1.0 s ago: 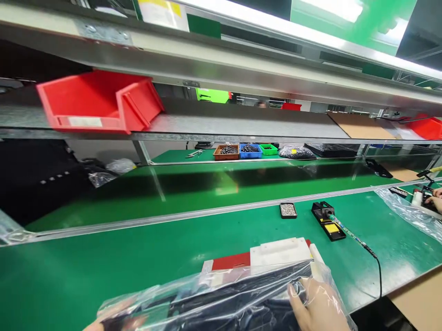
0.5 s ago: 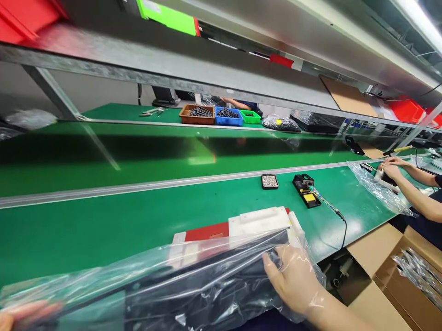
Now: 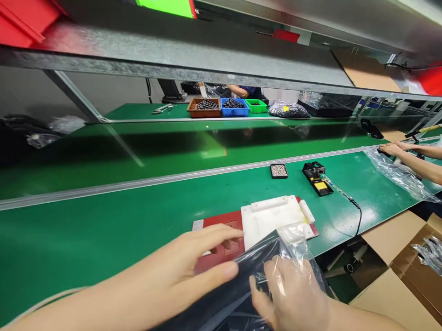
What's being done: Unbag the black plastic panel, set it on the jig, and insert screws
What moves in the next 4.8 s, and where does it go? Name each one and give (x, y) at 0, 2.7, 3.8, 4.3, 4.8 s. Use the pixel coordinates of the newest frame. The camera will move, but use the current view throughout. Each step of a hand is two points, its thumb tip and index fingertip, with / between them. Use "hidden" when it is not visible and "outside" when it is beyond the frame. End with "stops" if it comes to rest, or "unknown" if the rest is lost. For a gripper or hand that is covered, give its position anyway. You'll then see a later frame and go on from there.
long black plastic panel: (231, 299) (228, 235) (228, 230) stops
clear plastic bag: (266, 276) (159, 233) stops
right hand: (262, 280)/(269, 283) (291, 207)/(305, 212) (280, 172)/(280, 170) stops

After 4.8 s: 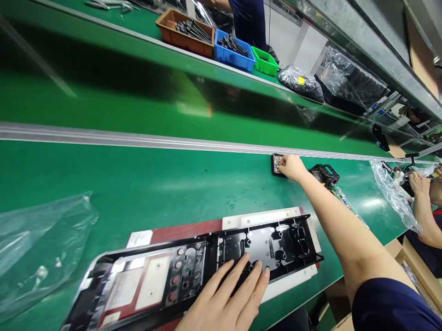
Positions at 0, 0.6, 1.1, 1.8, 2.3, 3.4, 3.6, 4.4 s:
small metal screws: hidden (284, 162) (284, 180) (284, 235) (282, 231) (296, 243) (297, 254) hidden
left hand: (262, 311)/(269, 276) (259, 305)/(269, 278) (257, 309)/(269, 280) (258, 315)/(272, 278) (253, 320)/(271, 278) stops
right hand: (282, 167)/(282, 167) (286, 161)/(282, 163) (294, 237)/(288, 240) (289, 234)/(283, 239) (286, 229)/(283, 234) (299, 246)/(292, 244) (298, 259)/(293, 253) (299, 258)/(295, 262)

